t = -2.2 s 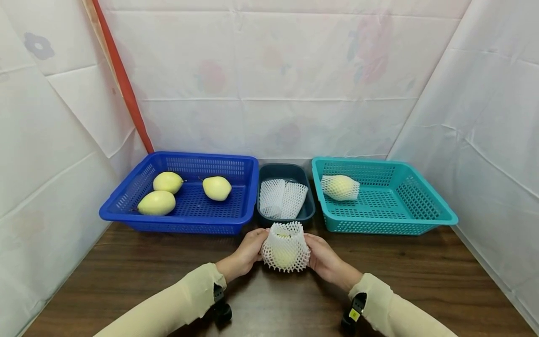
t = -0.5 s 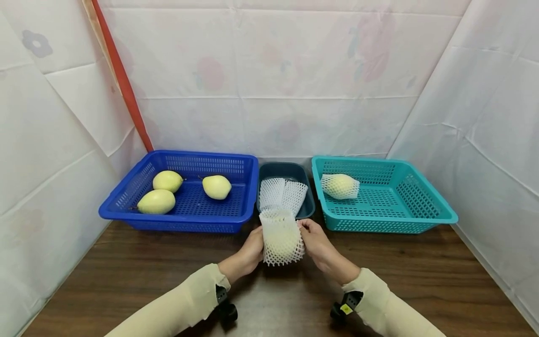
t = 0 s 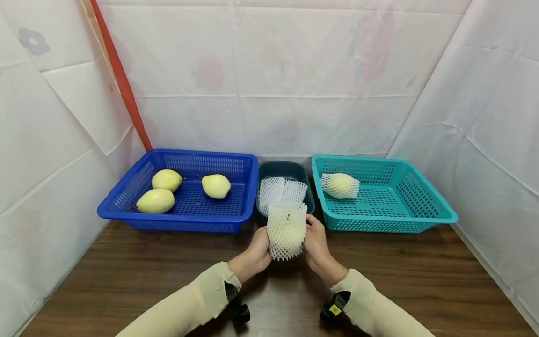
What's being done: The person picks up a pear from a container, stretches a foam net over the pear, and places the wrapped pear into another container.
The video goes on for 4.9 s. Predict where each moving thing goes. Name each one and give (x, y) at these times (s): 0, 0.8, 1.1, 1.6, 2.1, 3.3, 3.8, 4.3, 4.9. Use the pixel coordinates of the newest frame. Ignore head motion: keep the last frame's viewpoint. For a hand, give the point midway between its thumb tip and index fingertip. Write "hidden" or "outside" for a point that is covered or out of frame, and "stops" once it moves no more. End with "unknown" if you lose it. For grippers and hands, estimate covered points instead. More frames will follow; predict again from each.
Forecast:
yellow pear: (286, 231) (284, 228) (283, 228) (310, 196) (344, 176) (343, 201) (341, 204) (347, 202) (347, 202)
white foam net: (286, 231) (284, 228) (283, 229) (309, 195) (340, 174) (340, 200) (338, 204) (345, 201) (345, 201)
left hand: (275, 223) (272, 220) (271, 220) (266, 207) (231, 196) (229, 206) stops
right hand: (287, 221) (277, 225) (277, 227) (302, 194) (337, 177) (337, 200) (333, 205) (336, 197) (329, 211)

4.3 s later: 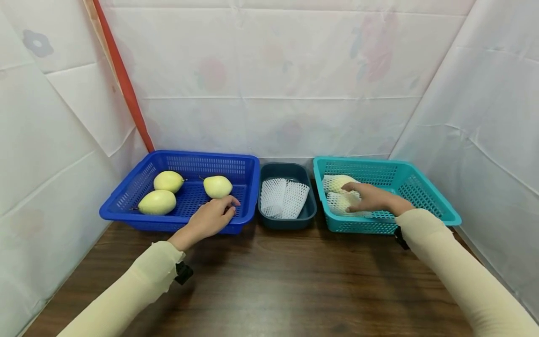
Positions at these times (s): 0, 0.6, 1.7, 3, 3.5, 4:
left hand: (230, 208) (230, 209) (221, 182) (201, 174) unknown
right hand: (337, 199) (331, 213) (333, 224) stops

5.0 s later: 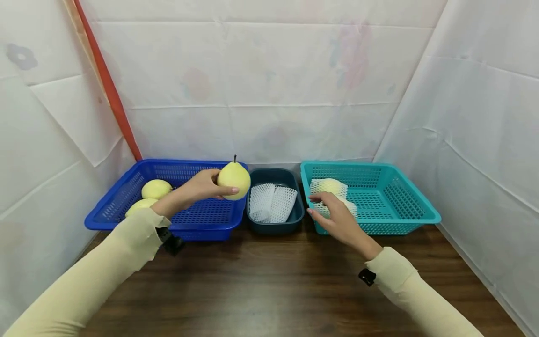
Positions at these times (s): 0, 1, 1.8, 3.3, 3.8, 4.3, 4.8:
yellow pear: (234, 181) (275, 218) (272, 244) (272, 251) stops
white foam net: (283, 204) (283, 204) (283, 204) (283, 204) (280, 205) (279, 202) (281, 193)
left hand: (226, 185) (268, 216) (265, 248) (265, 253) stops
right hand: (300, 205) (271, 215) (268, 245) (270, 183) (274, 193) (279, 190) (284, 174)

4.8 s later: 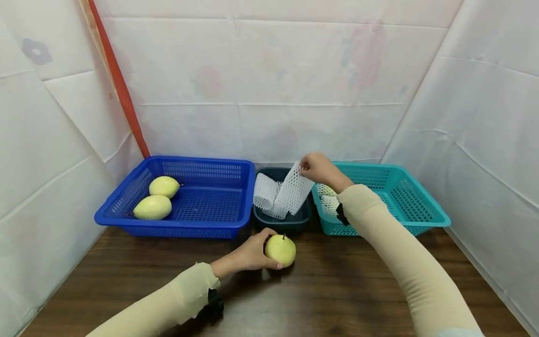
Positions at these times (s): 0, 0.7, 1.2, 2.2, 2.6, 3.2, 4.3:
white foam net: (292, 192) (295, 190) (284, 198) (292, 196) (268, 196) (281, 208) (281, 239)
left hand: (272, 252) (270, 224) (257, 202) (271, 192) (267, 198) (260, 202) (262, 235)
right hand: (293, 173) (295, 174) (293, 186) (278, 194) (281, 199) (285, 205) (287, 236)

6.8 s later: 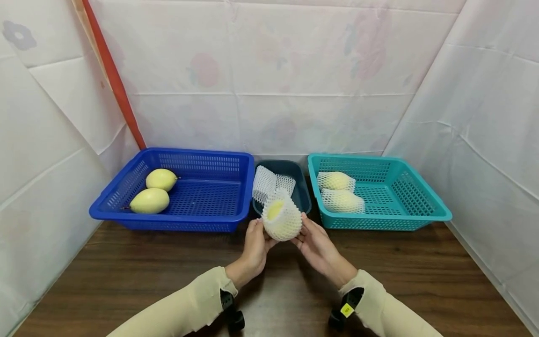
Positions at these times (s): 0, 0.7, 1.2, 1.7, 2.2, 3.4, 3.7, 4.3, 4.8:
yellow pear: (282, 220) (285, 218) (279, 217) (280, 223) (286, 225) (358, 150) (367, 148) (375, 165) (372, 178)
white foam net: (281, 217) (285, 216) (279, 216) (280, 222) (286, 223) (355, 146) (365, 145) (372, 164) (368, 177)
left hand: (258, 217) (262, 215) (257, 218) (257, 220) (264, 223) (231, 202) (225, 212) (221, 216) (221, 217)
right hand: (291, 214) (293, 217) (287, 218) (289, 214) (279, 227) (348, 152) (361, 150) (372, 165) (368, 179)

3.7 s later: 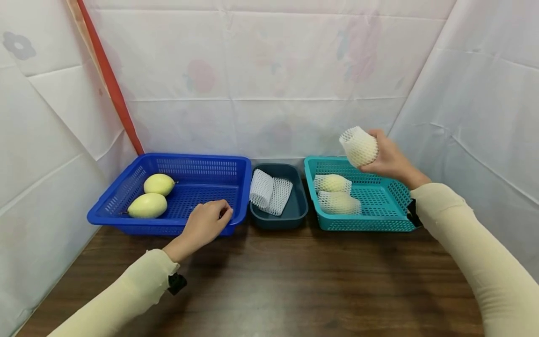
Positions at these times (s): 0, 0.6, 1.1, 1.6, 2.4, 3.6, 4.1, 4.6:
yellow pear: (361, 150) (370, 167) (367, 179) (363, 189) (372, 192) stops
white foam net: (359, 147) (367, 166) (363, 178) (359, 188) (372, 192) stops
left hand: (223, 215) (219, 219) (219, 220) (219, 222) (220, 221) (219, 219) (194, 205) (150, 198)
right hand: (356, 152) (367, 167) (364, 180) (360, 183) (353, 175) (322, 221) stops

